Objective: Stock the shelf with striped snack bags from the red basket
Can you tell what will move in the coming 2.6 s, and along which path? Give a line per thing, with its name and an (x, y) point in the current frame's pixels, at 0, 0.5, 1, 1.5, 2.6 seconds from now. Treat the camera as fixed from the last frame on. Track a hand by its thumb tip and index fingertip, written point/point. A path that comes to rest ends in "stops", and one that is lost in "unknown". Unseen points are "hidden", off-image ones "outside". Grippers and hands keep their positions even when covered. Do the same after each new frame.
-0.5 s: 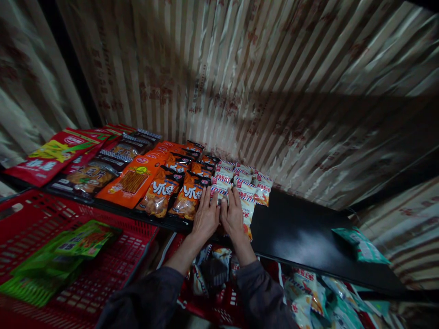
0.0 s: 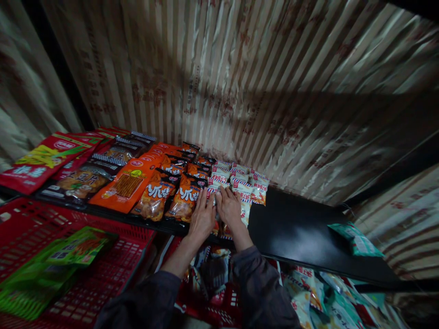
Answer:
left hand: (212, 207)/(214, 194) (213, 206)/(213, 193) (223, 212)/(222, 197) (231, 202)/(229, 187) (226, 179)/(225, 173)
right hand: (218, 193)/(220, 187) (238, 197)/(243, 186) (246, 201)/(251, 193) (252, 195)/(252, 188) (249, 182)/(249, 178)

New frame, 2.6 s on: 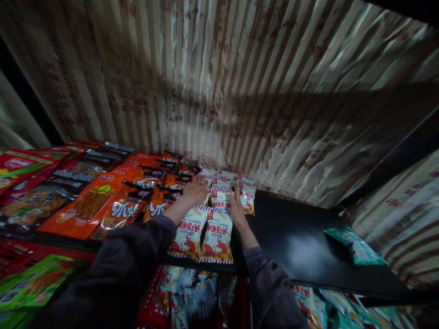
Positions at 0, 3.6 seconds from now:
left hand: (209, 189)/(208, 182) (245, 206)/(249, 197)
right hand: (233, 191)/(235, 186) (261, 182)/(253, 182)

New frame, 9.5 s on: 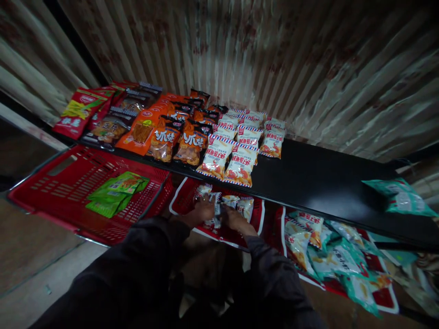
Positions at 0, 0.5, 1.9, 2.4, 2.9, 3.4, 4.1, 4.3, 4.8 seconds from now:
white snack bag with striped edges: (223, 209) (223, 210) (250, 172) (253, 171) (259, 169) (254, 163) (255, 158) (253, 156) (248, 178)
left hand: (218, 216)/(219, 205) (222, 212)/(223, 215) (252, 150)/(250, 158) (251, 143)/(261, 149) (261, 158)/(262, 157) (259, 147)/(257, 145) (245, 138)/(251, 137) (241, 138)/(250, 137) (242, 147)/(241, 148)
right hand: (221, 221)/(219, 207) (221, 208)/(216, 206) (256, 184)/(261, 175) (257, 183)/(267, 169) (264, 182)/(275, 166) (250, 189)/(261, 167) (255, 187)/(277, 165) (275, 178)/(273, 174) (280, 180)/(277, 178)

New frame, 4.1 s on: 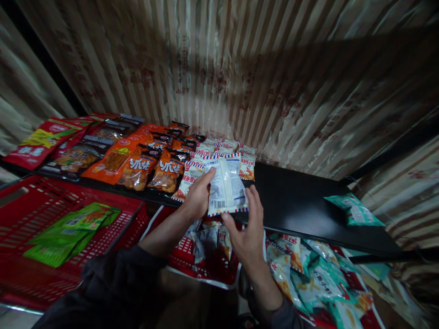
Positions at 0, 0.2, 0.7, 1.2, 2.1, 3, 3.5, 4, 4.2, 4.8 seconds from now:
white snack bag with striped edges: (226, 185) (225, 182) (221, 204) (223, 200) (227, 182) (221, 196) (236, 190) (238, 191) (233, 189) (242, 192)
left hand: (215, 167)/(222, 165) (212, 167)/(221, 164) (211, 175)/(212, 176) (216, 173)/(210, 176) (209, 174)/(204, 176) (211, 178)/(210, 177) (218, 176)/(221, 175) (230, 187)/(228, 167) (229, 187)/(225, 165) (236, 197)/(224, 169)
right hand: (227, 213)/(245, 191) (245, 203)/(245, 199) (250, 204)/(249, 202) (252, 203)/(252, 206) (241, 205)/(244, 205) (222, 222)/(226, 201) (242, 211)/(249, 193) (253, 200)/(246, 192) (251, 199)/(244, 194) (253, 198)/(248, 196)

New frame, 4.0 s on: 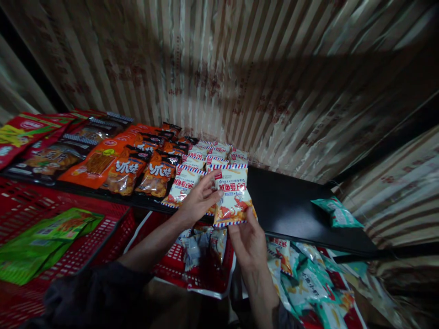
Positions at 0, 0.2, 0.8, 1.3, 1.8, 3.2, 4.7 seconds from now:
white snack bag with striped edges: (232, 196) (227, 194) (235, 197) (240, 197) (239, 197) (250, 188) (240, 181)
left hand: (224, 192)/(221, 172) (223, 192)/(218, 169) (230, 202)/(218, 173) (233, 210)/(230, 192) (234, 209)/(230, 193) (239, 204)/(241, 187) (237, 210)/(238, 191)
right hand: (247, 205)/(239, 197) (244, 204)/(238, 198) (246, 203)/(241, 201) (252, 201)/(246, 201) (251, 206)/(247, 204) (253, 200)/(255, 193) (242, 192)/(249, 182)

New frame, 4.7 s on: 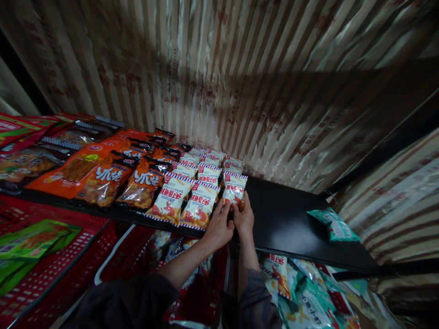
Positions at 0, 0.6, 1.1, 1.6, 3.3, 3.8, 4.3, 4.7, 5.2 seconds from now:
white snack bag with striped edges: hidden hidden hidden hidden (171, 263) (174, 268) (179, 274) (188, 252) (200, 238)
right hand: (235, 203)/(243, 192) (234, 202)/(243, 191) (234, 203)/(243, 191) (234, 203)/(243, 193) (178, 259)/(177, 243) unknown

